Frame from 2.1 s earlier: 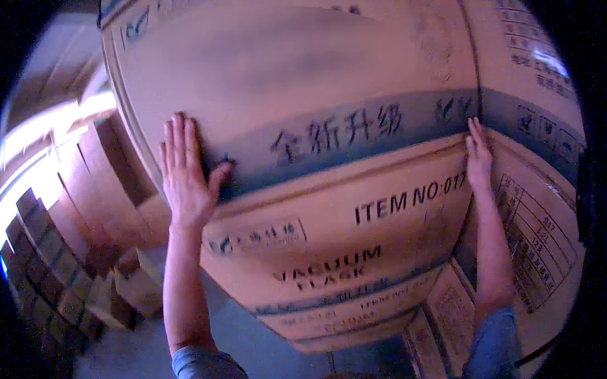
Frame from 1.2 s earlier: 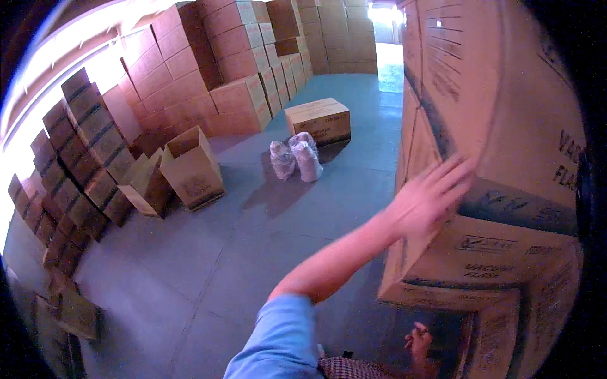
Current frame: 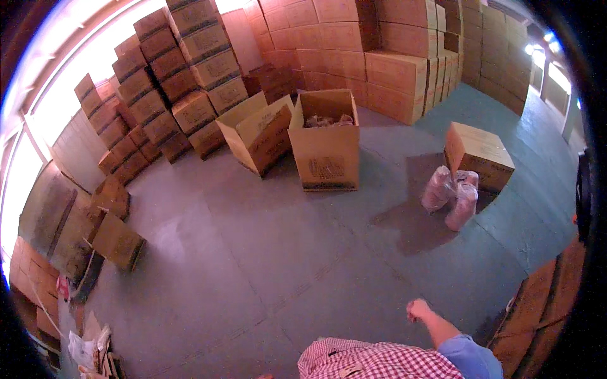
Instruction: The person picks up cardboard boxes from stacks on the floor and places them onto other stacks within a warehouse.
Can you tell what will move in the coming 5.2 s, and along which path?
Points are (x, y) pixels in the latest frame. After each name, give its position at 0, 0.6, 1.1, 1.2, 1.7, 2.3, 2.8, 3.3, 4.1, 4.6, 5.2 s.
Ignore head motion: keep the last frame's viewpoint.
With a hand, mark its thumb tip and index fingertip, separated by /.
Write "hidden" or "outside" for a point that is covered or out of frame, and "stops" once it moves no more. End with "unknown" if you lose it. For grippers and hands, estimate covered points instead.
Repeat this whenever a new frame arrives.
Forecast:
open cardboard box with a few flasks: (258, 133) (258, 133) (258, 133) (258, 133) (258, 133) (265, 123) (263, 130) (264, 139) (257, 140) (245, 124) (245, 124)
small box cutter: hidden hidden hidden hidden hidden hidden hidden hidden hidden (214, 134) (210, 105)
left hand: (272, 370)/(270, 368) (234, 268)/(234, 268) (240, 235)/(239, 237) (239, 231)/(238, 233) (228, 183)/(228, 185) (222, 183)/(222, 188) (192, 181)/(193, 184) (199, 192)/(200, 194) (182, 187)/(184, 190) (181, 163)/(182, 164) (175, 147)/(176, 148)
right hand: (415, 311)/(415, 313) (344, 257)/(346, 257) (306, 183)/(308, 184) (300, 177)/(302, 179) (291, 161)/(294, 162) (242, 129)/(246, 130) (248, 141)/(250, 141) (257, 151)/(258, 151) (246, 145)/(250, 144) (213, 131)/(214, 134) (209, 104)/(210, 106)

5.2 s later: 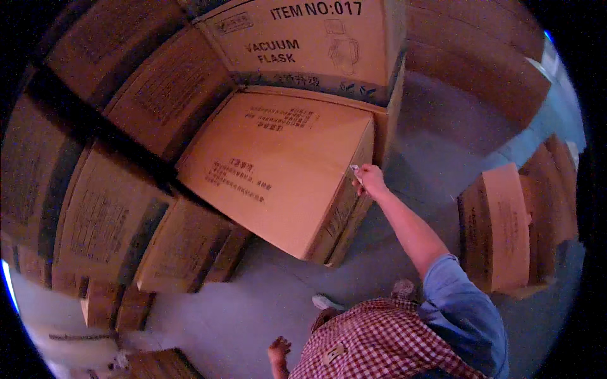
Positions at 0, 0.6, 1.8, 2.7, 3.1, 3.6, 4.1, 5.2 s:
vacuum flask cardboard box: (280, 171) (323, 147) (297, 159) (285, 187) (307, 194) (278, 191) (273, 190) (294, 195)
small box cutter: (356, 172) hidden hidden hidden hidden hidden hidden (381, 238)
left hand: (284, 342)/(281, 337) (224, 176)/(226, 174) (216, 136)/(212, 137) (225, 163)/(220, 165) (255, 194)/(250, 188) (250, 184)/(249, 182) (247, 186)/(247, 184) (220, 188)/(218, 190)
right hand: (358, 171)/(359, 175) (350, 188)/(354, 187) (330, 241)/(338, 238) (357, 301)/(356, 293) (463, 282)/(471, 278) (262, 150)/(260, 150) (268, 146)/(271, 145) (386, 244)/(387, 239)

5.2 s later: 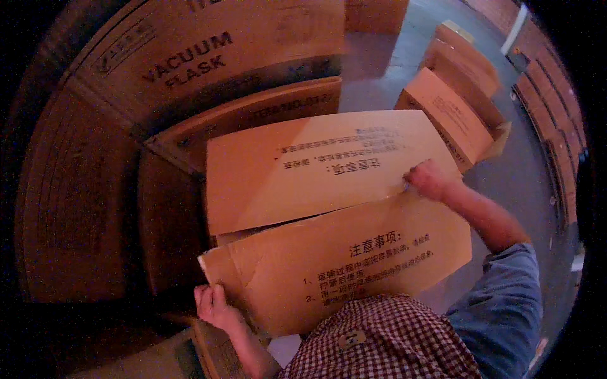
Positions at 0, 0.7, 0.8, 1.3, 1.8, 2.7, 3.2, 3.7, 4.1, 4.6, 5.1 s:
vacuum flask cardboard box: (332, 216) (347, 214) (346, 214) (354, 210) (352, 209) (348, 203) (367, 195) (365, 177) stops
vacuum flask cardboard box: (178, 188) (178, 188) (178, 188) (178, 188) (178, 188) (178, 188) (178, 188) (178, 188) (178, 188) (178, 188) (185, 200)
small box cutter: (408, 186) (471, 183) (476, 186) (475, 193) (468, 225) (452, 267) (483, 265) (274, 167) (232, 157) (229, 148) hidden
left hand: (221, 285)/(220, 289) (224, 271)/(218, 262) (230, 268)/(222, 258) (219, 271)/(209, 261) (155, 293)/(145, 279) (241, 221)/(241, 218) (295, 222)/(293, 215) (209, 241)/(209, 236) (181, 261)/(181, 261) (181, 243)/(183, 243) (148, 244)/(143, 248)
right hand: (417, 187)/(413, 182) (471, 188)/(471, 190) (476, 187)/(476, 190) (474, 194)/(472, 198) (482, 269)/(478, 264) (454, 270)/(451, 268) (487, 256)/(488, 260) (277, 167)/(280, 168) (229, 159)/(234, 159) (230, 147)/(233, 148) (268, 168)/(270, 169)

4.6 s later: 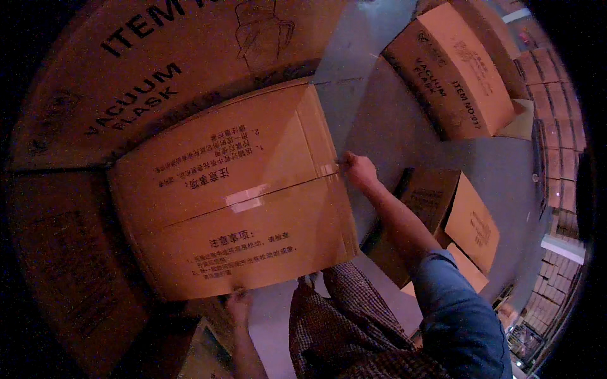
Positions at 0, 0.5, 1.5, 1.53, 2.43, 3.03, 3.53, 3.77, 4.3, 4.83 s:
vacuum flask cardboard box: (235, 192) (236, 216) (227, 212) (229, 211) (231, 216) (236, 249) (249, 257) (254, 258) (230, 233) (250, 240)
small box cutter: (341, 162) hidden hidden hidden (281, 210) hidden hidden hidden hidden hidden
left hand: (248, 294)/(246, 289) (176, 281)/(167, 282) (170, 258)/(162, 262) (170, 257)/(161, 261) (178, 265)/(173, 263) (214, 303)/(208, 301) (265, 288)/(265, 278) (258, 281)/(257, 270) (218, 297)/(217, 289) (206, 322)/(201, 315)
right hand: (345, 164)/(348, 165) (383, 206)/(381, 205) (153, 235)/(153, 232) (156, 233)/(156, 229) (288, 210)/(283, 205) (265, 231)/(261, 235) (270, 247)/(267, 243) (272, 244)/(269, 239) (253, 178)/(244, 170) (337, 266)/(330, 261)

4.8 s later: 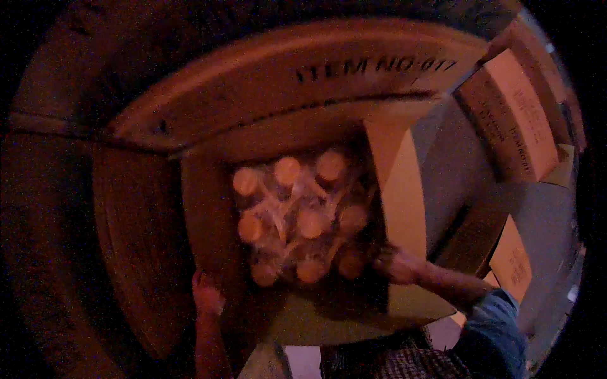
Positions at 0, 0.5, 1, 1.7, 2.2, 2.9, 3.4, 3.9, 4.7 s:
vacuum flask cardboard box: (308, 220) (284, 216) stops
left hand: (225, 287)/(222, 277) (306, 303)/(299, 291) outside outside outside outside outside outside unknown
right hand: (386, 272)/(382, 265) (394, 253)/(390, 244) (310, 345)/(308, 341) outside outside outside unknown

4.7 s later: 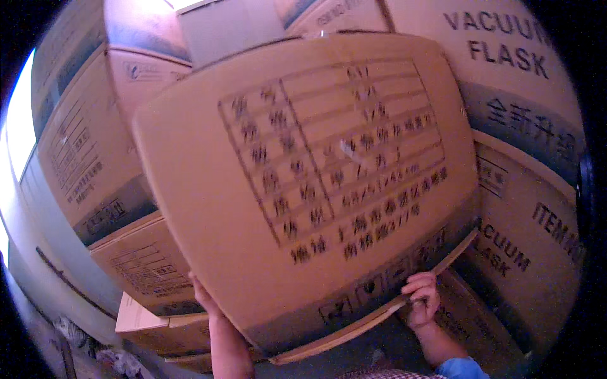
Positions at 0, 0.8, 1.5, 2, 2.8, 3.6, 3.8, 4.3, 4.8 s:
vacuum flask cardboard box: (313, 185) (346, 242) (362, 276) (380, 316) outside (410, 366) (410, 350) stops
small box cutter: hidden hidden hidden hidden (530, 358) hidden outside outside outside
left hand: (188, 274)/(204, 248) (187, 328)/(196, 269) outside outside outside/(385, 378) outside outside (366, 343)/(380, 330) (365, 334)/(379, 325)
right hand: (414, 297)/(414, 295) (496, 218)/(492, 207) (505, 295)/(496, 294) (522, 303)/(515, 307) unknown

